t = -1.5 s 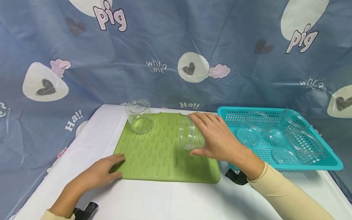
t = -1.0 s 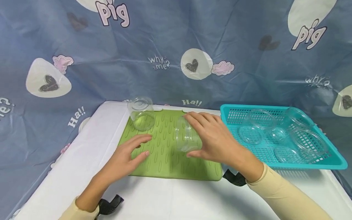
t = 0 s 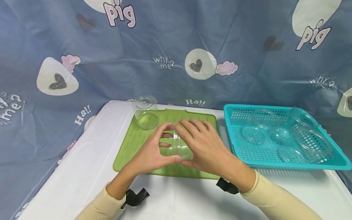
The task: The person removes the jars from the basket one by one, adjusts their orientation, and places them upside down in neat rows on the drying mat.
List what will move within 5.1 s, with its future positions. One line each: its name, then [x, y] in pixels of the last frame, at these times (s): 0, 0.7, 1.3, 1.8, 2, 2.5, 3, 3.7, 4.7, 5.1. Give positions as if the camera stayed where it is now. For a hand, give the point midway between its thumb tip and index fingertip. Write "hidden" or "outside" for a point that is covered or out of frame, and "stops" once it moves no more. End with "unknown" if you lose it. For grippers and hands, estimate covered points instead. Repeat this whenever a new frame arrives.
clear plastic jar: [185, 142] [186, 150] [187, 152] [187, 156] [187, 153] [186, 151] [191, 149] [200, 144] [204, 131] [198, 127]
left hand: [174, 140] [173, 147] [172, 147] [166, 149] [166, 147] [165, 143] [156, 151] [134, 154] [129, 162] [129, 162]
right hand: [172, 145] [175, 153] [181, 156] [188, 159] [191, 155] [198, 151] [200, 151] [208, 147] [205, 129] [196, 124]

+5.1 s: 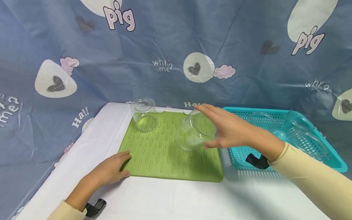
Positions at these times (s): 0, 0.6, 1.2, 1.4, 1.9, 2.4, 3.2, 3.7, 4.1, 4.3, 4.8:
clear plastic jar: [196, 130] [185, 120] [177, 118] [176, 118] [175, 116] [174, 117] stops
right hand: [195, 127] [184, 115] [174, 112] [172, 112] [171, 110] [171, 109] [169, 109] [168, 108] [168, 108] [167, 109] [170, 107]

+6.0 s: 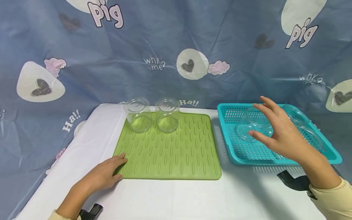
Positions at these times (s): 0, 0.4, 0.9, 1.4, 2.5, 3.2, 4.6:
clear plastic jar: [253, 125] [253, 125] [253, 125] [244, 125] [250, 120] [259, 116] [250, 112]
right hand: [247, 120] [255, 113] [251, 116] [244, 117] [250, 112] [261, 105] [250, 106]

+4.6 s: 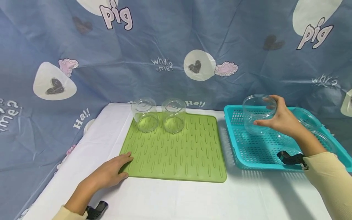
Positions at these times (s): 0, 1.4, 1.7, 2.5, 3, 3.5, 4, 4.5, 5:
clear plastic jar: [258, 114] [224, 110] [209, 114] [198, 126] [190, 139] [189, 149] [188, 150] [184, 157] [182, 155]
right hand: [258, 108] [222, 110] [206, 115] [191, 127] [182, 141] [177, 151] [176, 153] [187, 159] [191, 155]

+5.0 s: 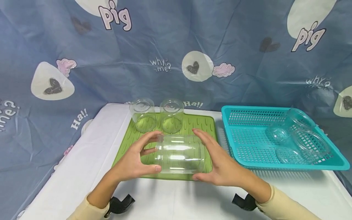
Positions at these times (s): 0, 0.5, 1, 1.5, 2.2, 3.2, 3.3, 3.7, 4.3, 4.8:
clear plastic jar: [180, 155] [181, 157] [181, 157] [200, 142] [205, 127] [208, 114] [207, 112] [204, 113] [198, 116] [199, 116]
left hand: [159, 150] [159, 151] [158, 151] [135, 157] [124, 168] stops
right hand: [189, 155] [189, 157] [190, 157] [207, 142] [209, 124] [204, 109] [205, 106] [202, 108] [194, 112] [193, 112]

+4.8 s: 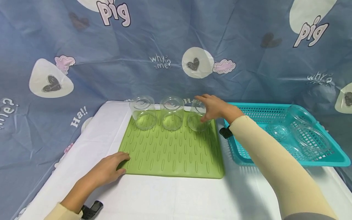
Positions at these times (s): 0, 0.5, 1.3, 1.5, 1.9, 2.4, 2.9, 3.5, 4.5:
right hand: [193, 109] [191, 108] [191, 107] [197, 106] [208, 106] [218, 110] [250, 126] [293, 128] [307, 139]

